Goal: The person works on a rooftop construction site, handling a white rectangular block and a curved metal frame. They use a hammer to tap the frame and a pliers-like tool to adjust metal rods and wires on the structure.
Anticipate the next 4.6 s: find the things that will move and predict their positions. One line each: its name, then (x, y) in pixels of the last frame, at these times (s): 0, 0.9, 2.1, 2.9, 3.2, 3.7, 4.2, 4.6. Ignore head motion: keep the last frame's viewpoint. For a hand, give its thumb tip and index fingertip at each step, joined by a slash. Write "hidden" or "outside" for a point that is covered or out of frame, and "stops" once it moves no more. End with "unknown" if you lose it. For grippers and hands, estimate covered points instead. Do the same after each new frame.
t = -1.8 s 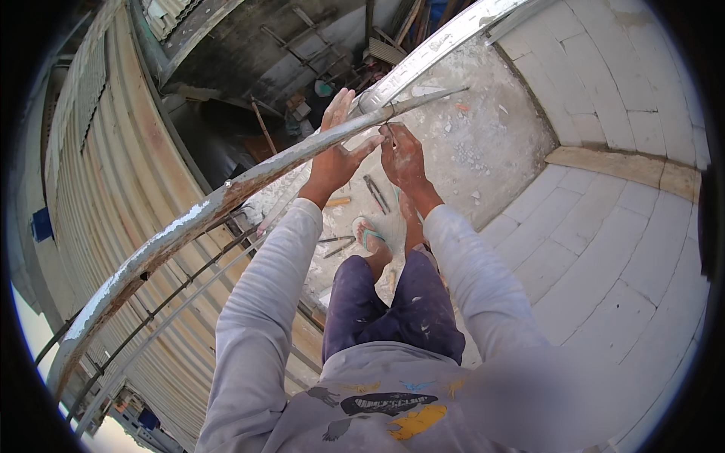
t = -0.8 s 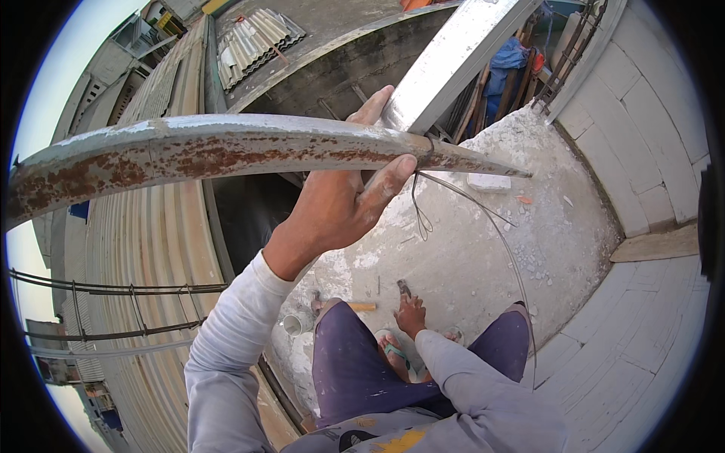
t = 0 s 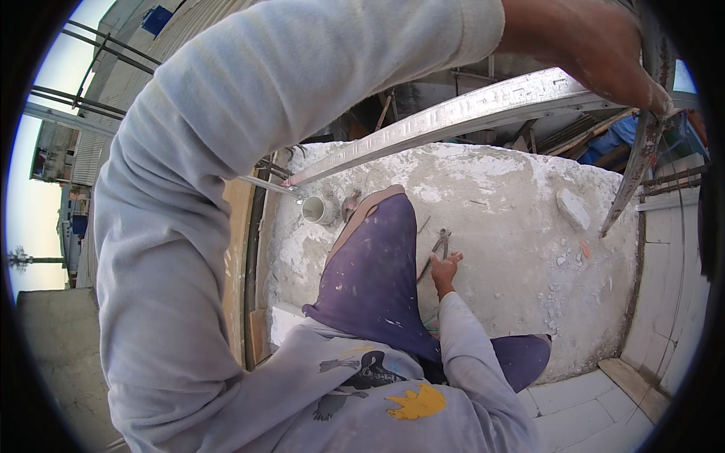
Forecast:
metal pincer pliers: (441, 247) (588, 245) hidden (670, 173) (682, 201) (666, 220) (680, 206) (685, 199)
thin tie wire: (661, 147) (661, 147) (682, 174) (653, 135) (660, 135) (654, 126) (655, 118) (658, 118)
left hand: (666, 102)/(657, 77) (657, 109)/(629, 70) (657, 111)/(633, 87) (654, 108)/(636, 84) (653, 107)/(632, 81) (646, 102)/(627, 74) stops
right hand: (437, 253)/(444, 249) (568, 263)/(567, 251) (684, 255)/(690, 211) (650, 236)/(672, 206) (656, 235)/(688, 218) (635, 247)/(654, 249) (656, 261)/(675, 220) (654, 261)/(679, 203)

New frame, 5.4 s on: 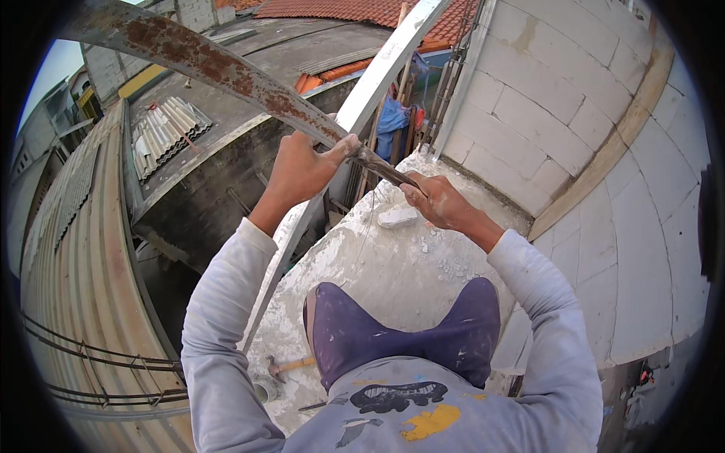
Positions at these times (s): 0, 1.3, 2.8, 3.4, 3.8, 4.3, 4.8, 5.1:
metal pincer pliers: (387, 172) (405, 195) (420, 169) (452, 192) (413, 243) (404, 285) (394, 329) (386, 355)
thin tie wire: (355, 153) (361, 154) (363, 147) (369, 154) stops
left hand: (353, 144)/(336, 134) (357, 139)/(338, 136) (323, 126)/(313, 133) (296, 116)/(290, 117) (309, 139)/(296, 123) (348, 178)/(320, 147) (189, 272)/(173, 253) unknown
right hand: (399, 197)/(401, 185) (422, 182)/(412, 209) (392, 178)/(398, 156) (395, 200)/(393, 181) (393, 264)/(395, 253) (366, 305)/(364, 300) (358, 318)/(353, 312) (319, 359)/(307, 352)

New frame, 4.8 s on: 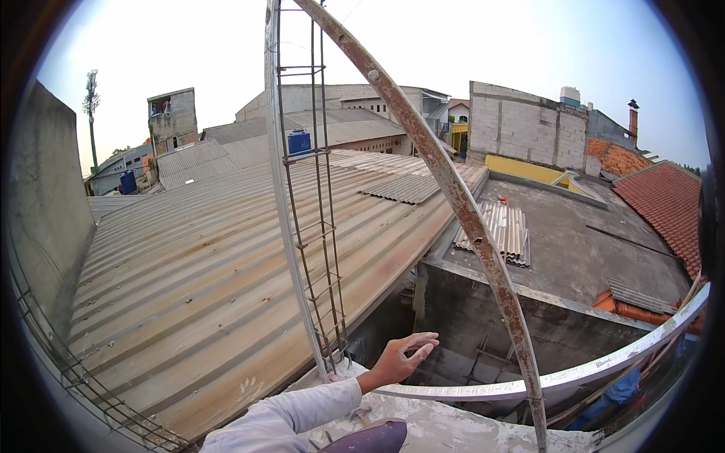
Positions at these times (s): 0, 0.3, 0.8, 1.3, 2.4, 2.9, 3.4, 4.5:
metal pincer pliers: outside outside (365, 446) (365, 446) hidden hidden hidden hidden
left hand: (430, 347)/(434, 334) (309, 209)/(314, 205) (264, 86)/(267, 88) (291, 71)/(291, 65) (283, 75)/(288, 82) (278, 82)/(282, 79) (285, 79)/(287, 72) (287, 84)/(285, 77)
right hand: outside (398, 428)/(399, 423) (279, 44)/(284, 42) (306, 68)/(311, 75) (295, 71)/(298, 79) (286, 77)/(293, 74) (298, 76)/(301, 86) (290, 67)/(296, 71)

